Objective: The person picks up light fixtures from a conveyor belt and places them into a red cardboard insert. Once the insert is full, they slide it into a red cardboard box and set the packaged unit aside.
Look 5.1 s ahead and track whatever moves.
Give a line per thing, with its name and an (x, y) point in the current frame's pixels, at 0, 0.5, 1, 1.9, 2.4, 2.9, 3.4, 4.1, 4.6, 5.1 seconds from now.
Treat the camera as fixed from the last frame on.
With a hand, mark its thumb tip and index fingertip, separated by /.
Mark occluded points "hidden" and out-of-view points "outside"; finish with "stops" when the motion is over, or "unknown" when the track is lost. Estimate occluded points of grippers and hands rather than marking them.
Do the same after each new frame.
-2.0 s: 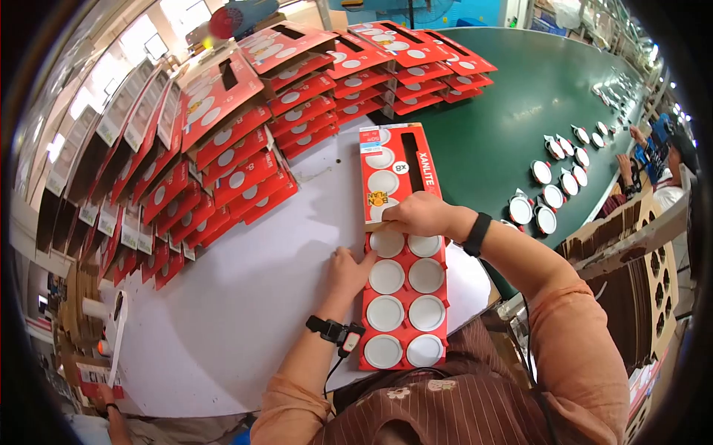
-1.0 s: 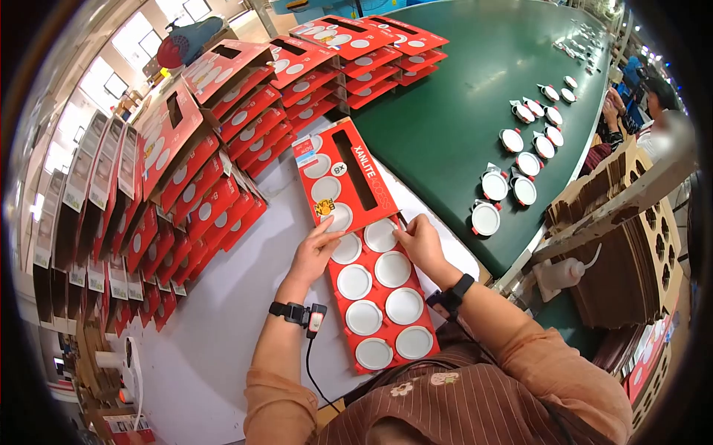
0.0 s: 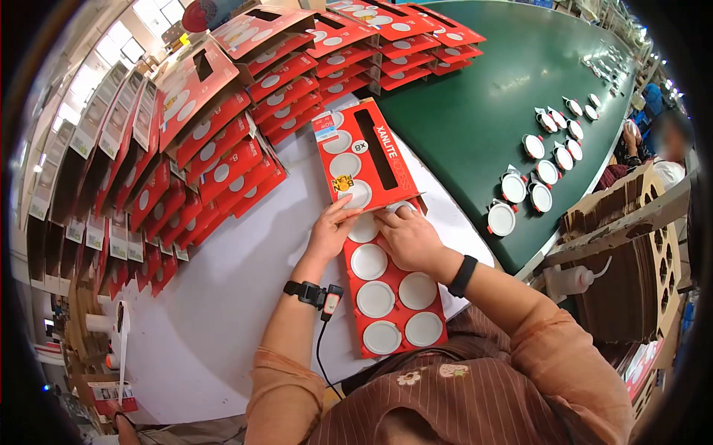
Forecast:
red Xanlite cardboard box: (363, 158) (360, 161) (363, 166) (363, 157) (371, 161) (370, 147) (374, 138) (373, 134) (374, 146) (373, 150)
red insert filled with eight white lights: (394, 277) (391, 276) (395, 279) (393, 274) (399, 274) (402, 260) (410, 247) (416, 242) (410, 257) (412, 260)
left hand: (356, 218)/(360, 210) (353, 222)/(356, 214) (350, 228)/(330, 197) (349, 220)/(359, 204) (350, 231)/(343, 222) (356, 221)/(356, 222) (362, 207)/(360, 216) (368, 196)/(348, 203) (356, 207)/(353, 220) (354, 212)/(348, 207)
right hand: (388, 241)/(380, 222) (424, 213)/(422, 197) (419, 222)/(424, 233) (408, 219)/(418, 217) (435, 208)/(445, 201) (418, 203)/(429, 191) (421, 180)/(428, 177) (424, 176)/(431, 174) (431, 183)/(434, 190) (432, 193)/(435, 203)

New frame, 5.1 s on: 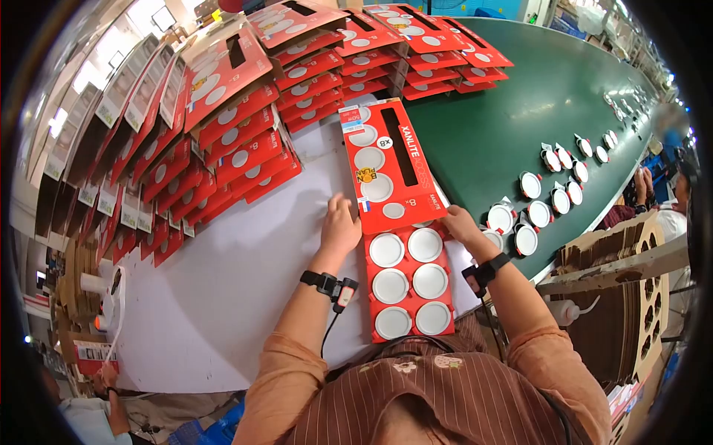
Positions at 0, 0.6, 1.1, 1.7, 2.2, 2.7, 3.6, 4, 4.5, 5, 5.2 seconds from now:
red Xanlite cardboard box: (388, 159) (379, 155) (372, 161) (374, 159) (372, 162) (372, 158) (373, 165) (372, 158) (372, 157) (372, 160) (379, 162)
red insert filled with eight white lights: (408, 268) (399, 269) (399, 272) (402, 267) (408, 265) (411, 262) (416, 264) (424, 261) (409, 264) (404, 271) (396, 275)
left hand: (361, 215)/(355, 209) (367, 210)/(370, 205) (363, 220)/(367, 211) (352, 220)/(351, 215) (360, 235)/(367, 229) (354, 219)/(354, 217) (365, 240)/(355, 223) (379, 216)/(364, 213) (372, 227)/(374, 225) (361, 234)/(350, 223) (360, 232)/(347, 218)
right hand: (436, 208)/(438, 217) (420, 213)/(422, 224) (412, 243)/(412, 219) (426, 218)/(435, 203) (431, 210)/(431, 218) (432, 204)/(428, 199) (428, 235)/(430, 234) (433, 228)/(433, 228) (438, 214)/(437, 223) (430, 206)/(428, 205) (434, 214)/(430, 216)

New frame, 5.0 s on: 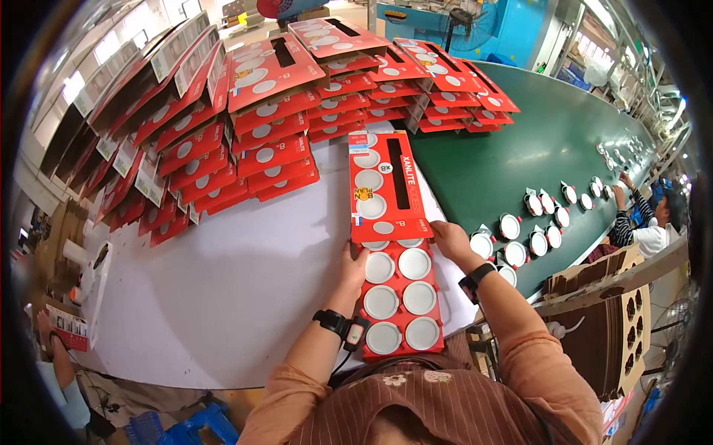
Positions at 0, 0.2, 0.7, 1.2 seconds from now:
red Xanlite cardboard box: (385, 180) (393, 183) (399, 218) (390, 221)
red insert filled with eight white lights: (400, 286) (394, 289) (351, 320) (357, 323)
left hand: (367, 246)/(355, 236) (367, 244)/(355, 230) (346, 265)/(344, 256) (354, 266)/(345, 252)
right hand: (432, 229)/(429, 229) (434, 236)/(430, 238) (428, 286)/(431, 288) (389, 258)/(390, 242)

